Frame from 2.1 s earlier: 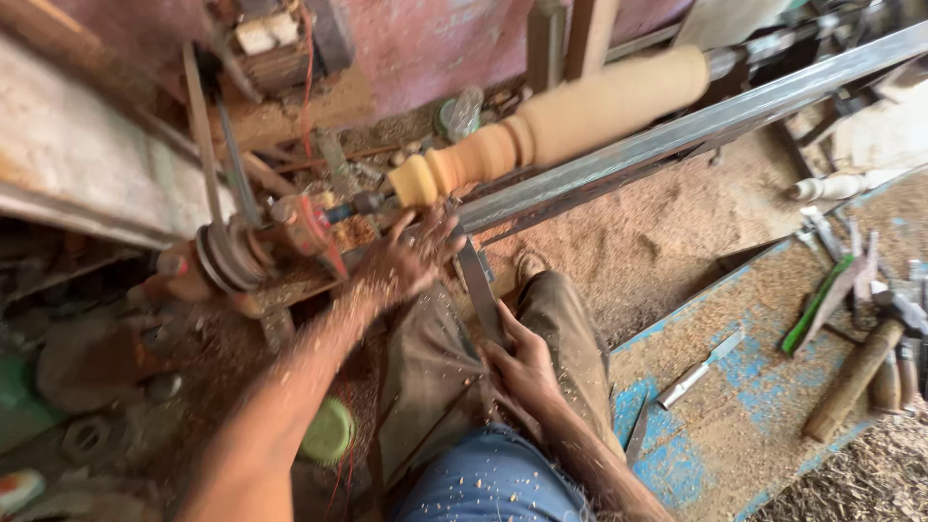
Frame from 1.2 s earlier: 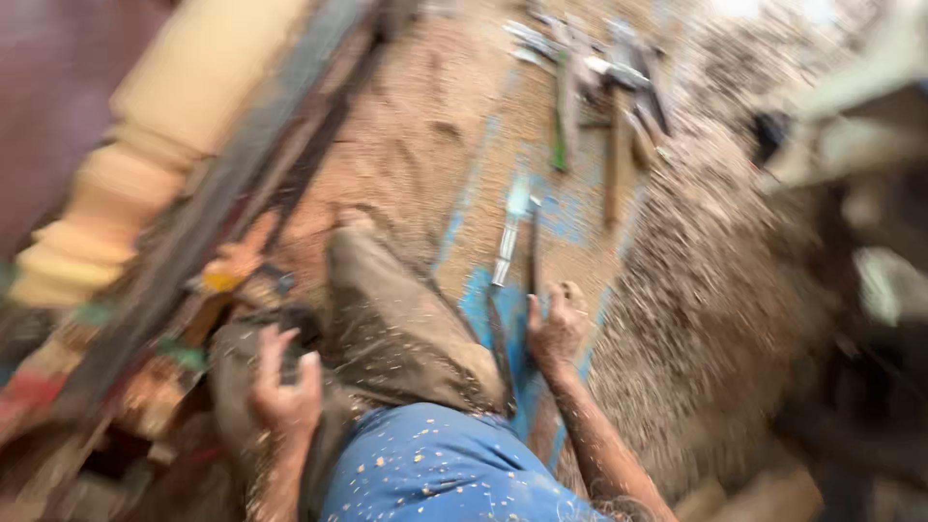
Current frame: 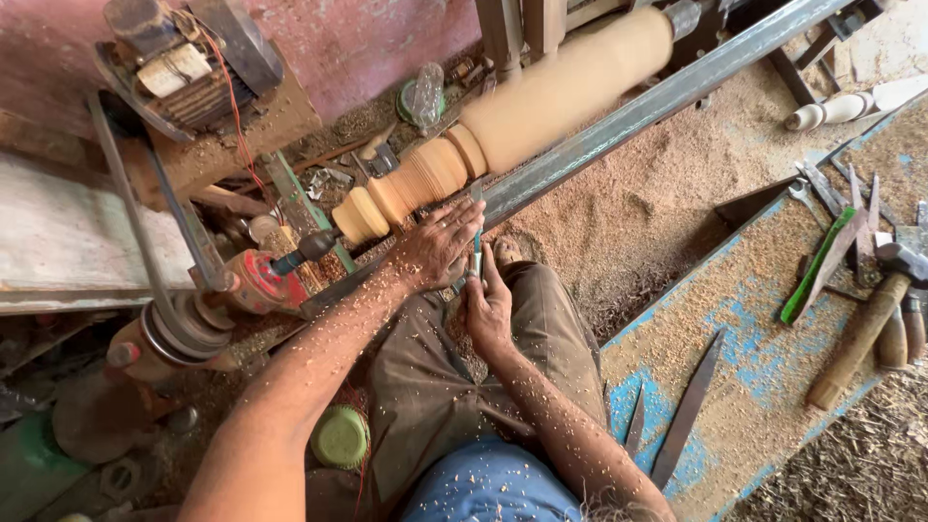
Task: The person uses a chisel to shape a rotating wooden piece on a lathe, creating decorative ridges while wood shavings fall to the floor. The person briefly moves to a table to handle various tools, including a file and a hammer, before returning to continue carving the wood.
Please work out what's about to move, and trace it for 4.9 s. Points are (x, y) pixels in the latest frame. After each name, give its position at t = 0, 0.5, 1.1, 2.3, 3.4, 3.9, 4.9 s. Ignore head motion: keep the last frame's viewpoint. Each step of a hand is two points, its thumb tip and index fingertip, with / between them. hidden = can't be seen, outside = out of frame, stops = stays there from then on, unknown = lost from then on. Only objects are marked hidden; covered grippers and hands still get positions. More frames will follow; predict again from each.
narrow chisel with blue and silver shaft: (477, 246) (478, 239) (492, 231) (482, 247) (484, 252) (504, 248) (478, 242)
left hand: (469, 251)/(484, 211) (460, 236)/(481, 206) (467, 221)/(467, 191) (461, 238)/(482, 219) (468, 240)/(485, 221) (480, 225)/(508, 200) (484, 228)/(491, 201)
right hand: (470, 278)/(486, 243) (468, 269)/(481, 234) (486, 269)/(502, 236) (470, 275)/(484, 238) (481, 280)/(493, 243) (523, 259)/(509, 240) (472, 268)/(485, 236)

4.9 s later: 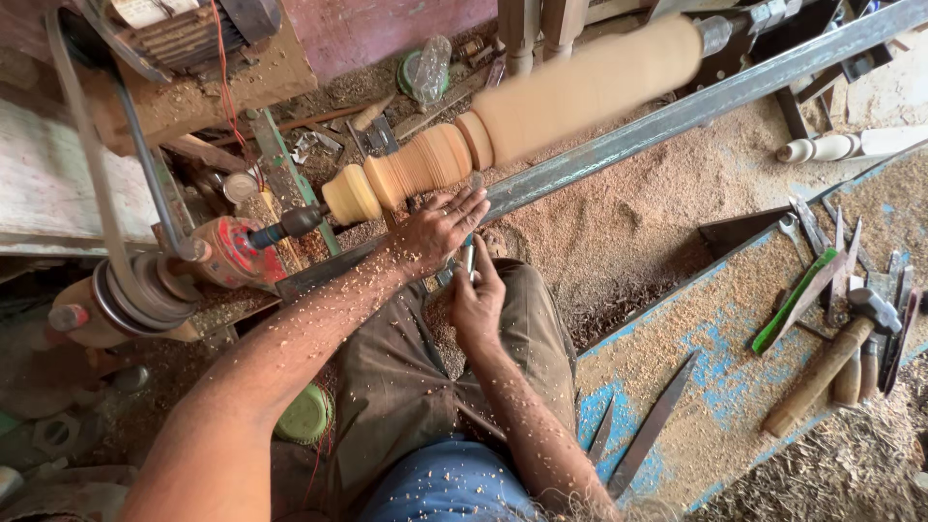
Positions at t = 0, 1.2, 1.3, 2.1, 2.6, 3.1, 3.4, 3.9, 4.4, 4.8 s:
narrow chisel with blue and silver shaft: (470, 246) (515, 223) (515, 222) (447, 263) (438, 262) (450, 257) (461, 251) (474, 241) (498, 224) (508, 224)
left hand: (477, 227)/(487, 201) (450, 228)/(496, 198) (452, 224)/(498, 196) (439, 259)/(458, 226) (443, 245)/(455, 220) (440, 241)/(458, 212) (434, 238)/(464, 207) (433, 236)/(472, 202) (454, 227)/(489, 198) (458, 222)/(492, 200)
right hand: (458, 270)/(476, 237) (533, 251)/(522, 219) (536, 248)/(523, 218) (442, 294)/(462, 252) (431, 287)/(448, 250) (446, 279)/(461, 242) (459, 279)/(468, 241) (479, 267)/(480, 234) (516, 249)/(507, 218) (520, 257)/(512, 217)

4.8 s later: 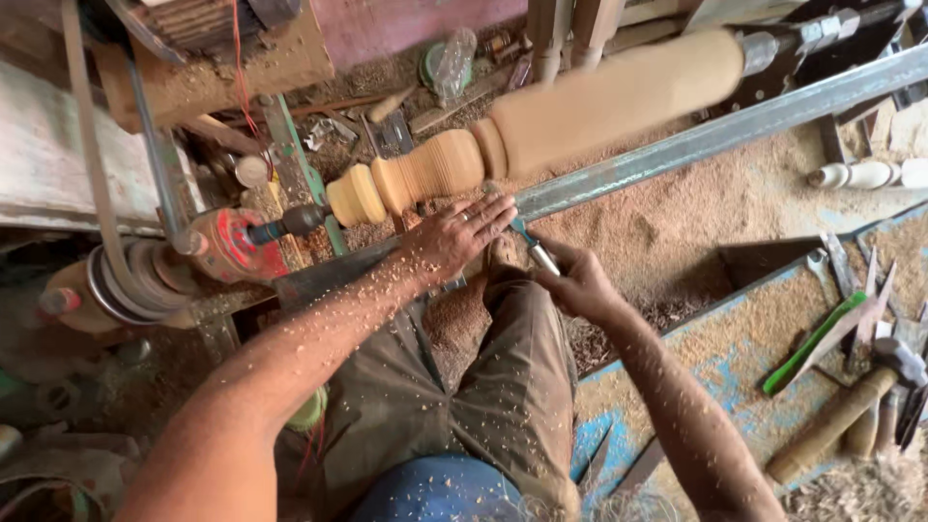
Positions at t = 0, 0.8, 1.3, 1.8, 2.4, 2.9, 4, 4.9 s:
narrow chisel with blue and silver shaft: (528, 239) (510, 259) (500, 265) (495, 273) (481, 275) (523, 281) (528, 253) (539, 250)
left hand: (475, 231)/(513, 212) (497, 240)/(508, 220) (505, 243)/(495, 228) (504, 238)/(496, 232) (492, 249)/(494, 235) (498, 254)/(527, 239) (513, 244)/(515, 225) (513, 247)/(525, 225)
right hand: (537, 276)/(532, 232) (497, 295)/(516, 241) (483, 302)/(509, 254) (473, 305)/(503, 259) (458, 303)/(490, 258) (514, 321)/(522, 274) (543, 278)/(542, 251) (555, 272)/(553, 250)

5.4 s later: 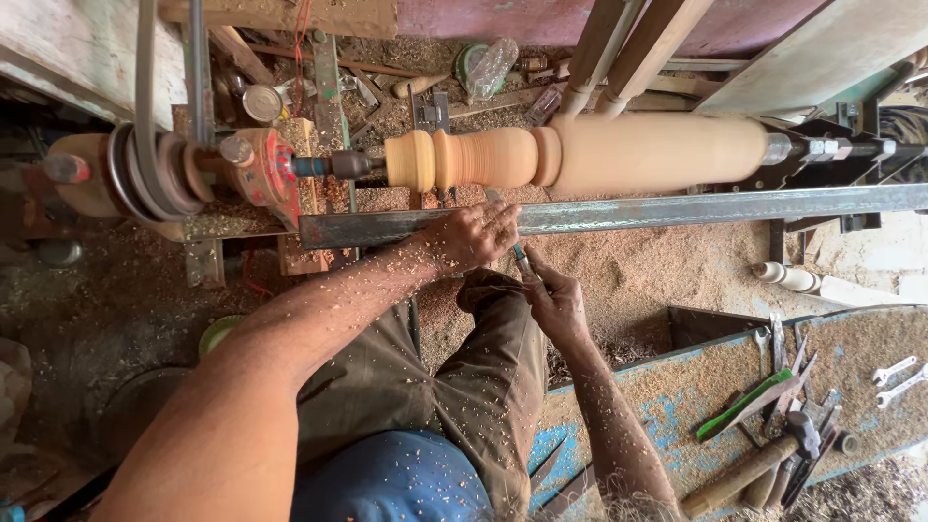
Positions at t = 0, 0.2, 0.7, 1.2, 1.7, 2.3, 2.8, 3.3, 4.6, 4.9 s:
narrow chisel with blue and silver shaft: (519, 252) (515, 252) (507, 251) (499, 242) (489, 258) (481, 254) (447, 266) (405, 266) (385, 255) (380, 250)
left hand: (507, 233)/(502, 220) (508, 234)/(501, 223) (500, 232)/(484, 226) (443, 270)/(489, 225) (444, 236)/(479, 232) (443, 240)/(472, 229) (432, 242)/(445, 228) (412, 251)/(436, 228) (383, 236)/(407, 219) (377, 231)/(403, 213)
right hand: (524, 272)/(526, 251) (521, 272)/(524, 249) (516, 270)/(517, 247) (510, 267)/(512, 244) (501, 283)/(503, 257) (491, 280)/(493, 258) (438, 282)/(451, 257) (385, 285)/(413, 257) (368, 281)/(397, 250) (362, 276)/(393, 245)

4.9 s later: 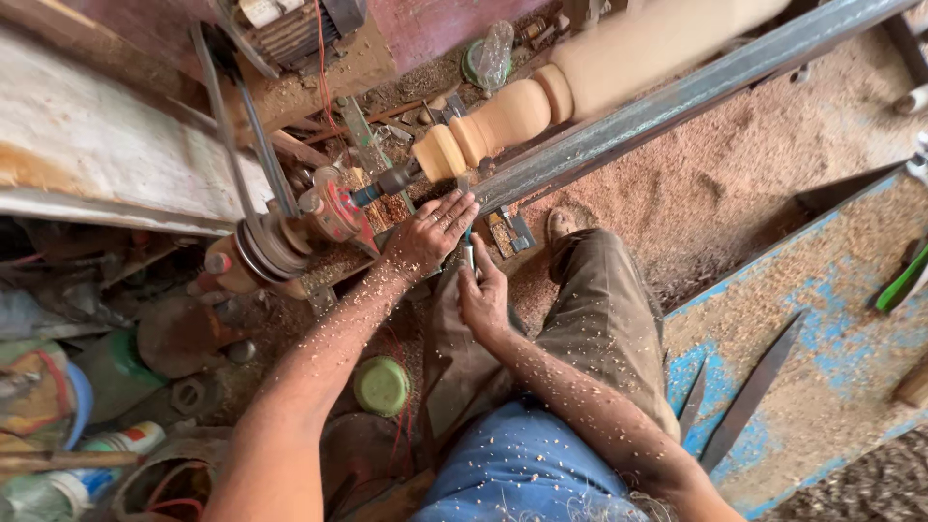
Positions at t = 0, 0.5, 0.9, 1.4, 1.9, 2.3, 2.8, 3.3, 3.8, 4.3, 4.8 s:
narrow chisel with blue and silver shaft: (468, 241) (481, 235) (499, 222) (504, 230) (479, 246) (473, 250) (533, 213) (535, 213) (525, 225) (515, 233) (515, 231)
left hand: (460, 226)/(476, 202) (451, 229)/(477, 198) (446, 222)/(478, 193) (469, 227)/(489, 201) (473, 225)/(480, 206) (477, 228)/(478, 205) (499, 215)/(516, 192) (492, 219)/(507, 195) (504, 219)/(506, 201) (502, 217)/(501, 202) (499, 218)/(492, 203)
right hand: (462, 267)/(478, 233) (479, 259)/(485, 225) (511, 239)/(499, 210) (509, 258)/(505, 224) (469, 273)/(482, 237) (458, 270)/(480, 236) (551, 233)/(539, 209) (558, 226)/(546, 204) (543, 245)/(536, 222) (528, 260)/(523, 229) (526, 255)/(522, 225)

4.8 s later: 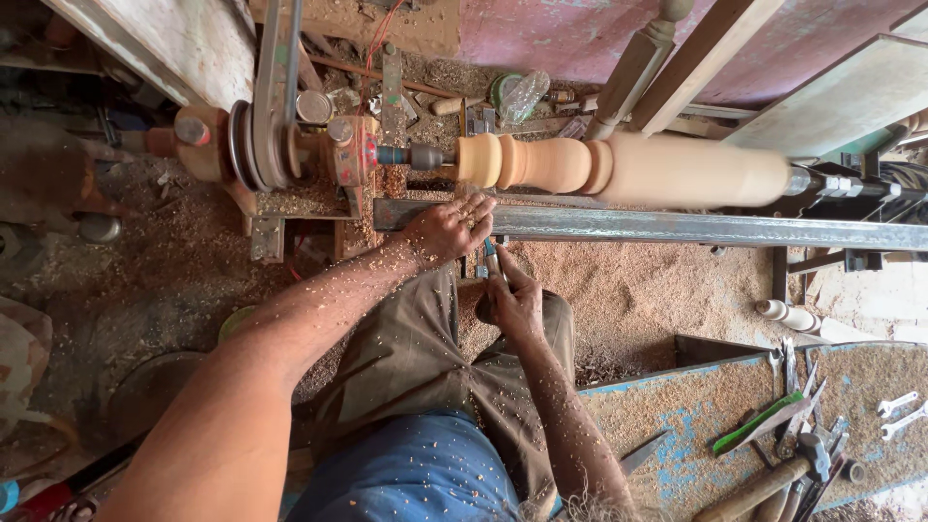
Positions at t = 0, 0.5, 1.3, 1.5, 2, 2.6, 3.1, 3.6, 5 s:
left hand: (479, 232)/(480, 216) (475, 227)/(480, 213) (475, 223)/(478, 206) (475, 226)/(479, 208) (460, 230)/(485, 222) (454, 228)/(483, 215) (448, 228)/(483, 214) (454, 224)/(493, 227) (477, 235)/(479, 221)

